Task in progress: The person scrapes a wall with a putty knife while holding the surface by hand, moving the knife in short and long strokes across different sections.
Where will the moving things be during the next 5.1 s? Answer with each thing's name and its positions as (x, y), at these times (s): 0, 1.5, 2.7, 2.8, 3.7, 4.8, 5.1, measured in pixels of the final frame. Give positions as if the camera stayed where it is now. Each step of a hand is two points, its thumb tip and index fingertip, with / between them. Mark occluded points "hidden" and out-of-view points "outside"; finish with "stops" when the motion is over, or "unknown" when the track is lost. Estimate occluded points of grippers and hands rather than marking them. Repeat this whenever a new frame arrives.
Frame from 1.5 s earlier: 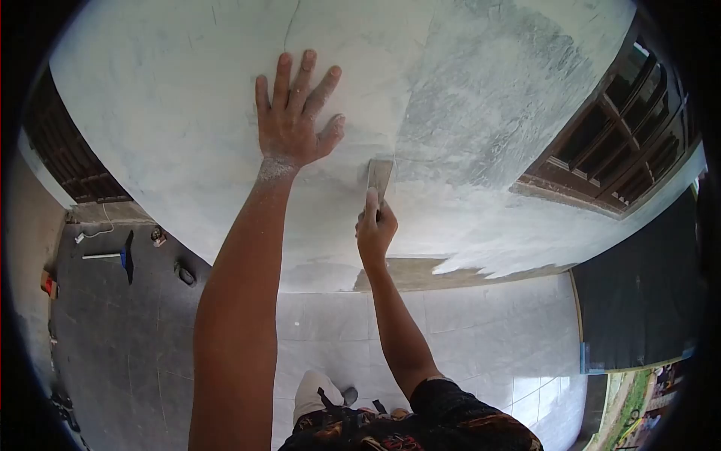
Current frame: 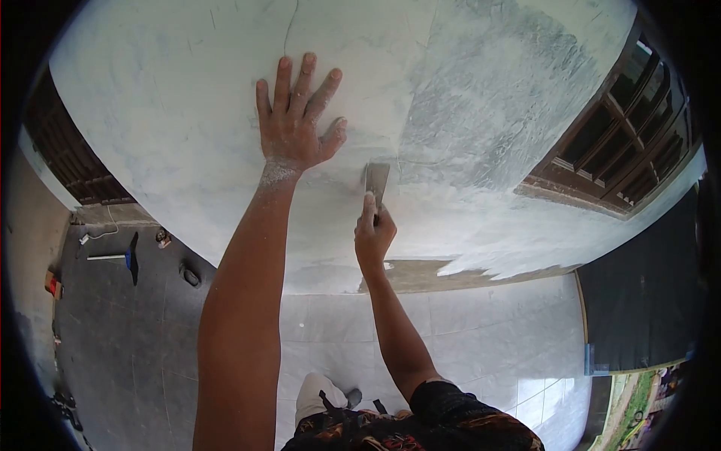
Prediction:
left hand: (337, 118)/(336, 72) (337, 119)/(337, 73) (336, 119)/(335, 72) (337, 119)/(336, 72) (343, 121)/(338, 75) (354, 158)/(314, 101) unknown
right hand: (365, 200)/(363, 222) (362, 202)/(360, 225) (361, 200)/(360, 224) (364, 193)/(362, 218) (367, 190)/(361, 211) stops

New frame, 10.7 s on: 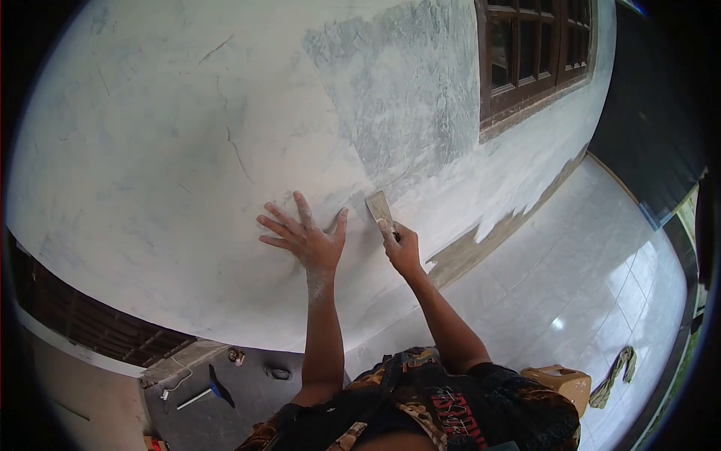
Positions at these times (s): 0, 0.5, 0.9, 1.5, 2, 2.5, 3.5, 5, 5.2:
right hand: (379, 221)/(382, 237) (380, 215)/(383, 229) (381, 218)/(383, 230) (383, 220)/(387, 235) (384, 211)/(388, 229) (384, 214)/(388, 230) (386, 213)/(391, 230) stops

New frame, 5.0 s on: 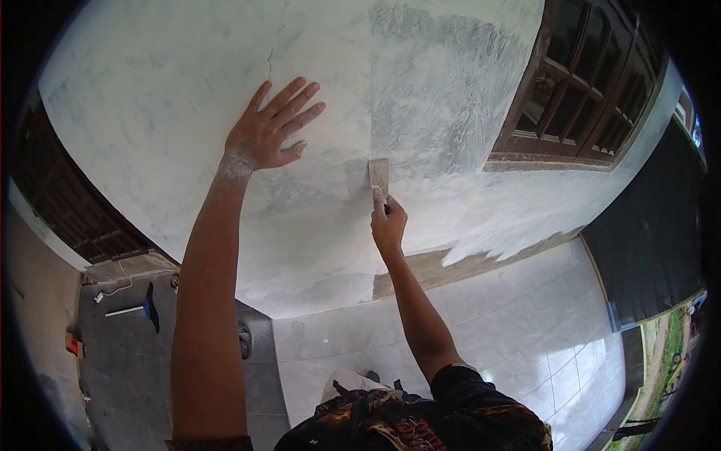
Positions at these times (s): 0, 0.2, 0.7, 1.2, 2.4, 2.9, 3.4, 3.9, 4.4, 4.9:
metal putty knife with dark handle: (380, 182) (380, 184) (378, 175) (375, 183) (370, 184) (367, 181) (367, 177) (364, 187) (364, 179) (363, 178)
right hand: (375, 190)/(375, 212) (375, 191)/(375, 213) (375, 184)/(372, 206) (370, 192)/(373, 214) (364, 192)/(365, 211) (363, 188)/(361, 204) stops

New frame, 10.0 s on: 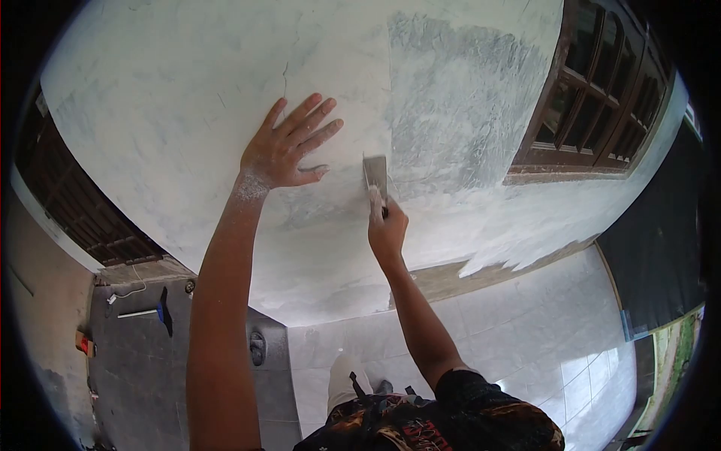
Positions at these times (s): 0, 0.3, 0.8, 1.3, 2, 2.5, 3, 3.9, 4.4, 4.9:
metal putty knife with dark handle: (377, 182) (378, 189) (377, 172) (377, 182) (377, 175) (384, 192) (380, 198) (379, 182) (380, 190) (381, 182)
left hand: (320, 170)/(340, 123) (321, 170)/(341, 123) (320, 170)/(341, 123) (320, 170)/(341, 123) (320, 169)/(340, 123) (318, 163)/(335, 123) (334, 156)/(340, 122) (349, 164)/(341, 132) stops
right hand: (373, 193)/(375, 211) (375, 197)/(376, 212) (373, 182)/(375, 199) (371, 191)/(374, 202) (376, 185)/(376, 198) (382, 201)/(383, 219) (375, 203)/(377, 227) (374, 193)/(374, 211) stops

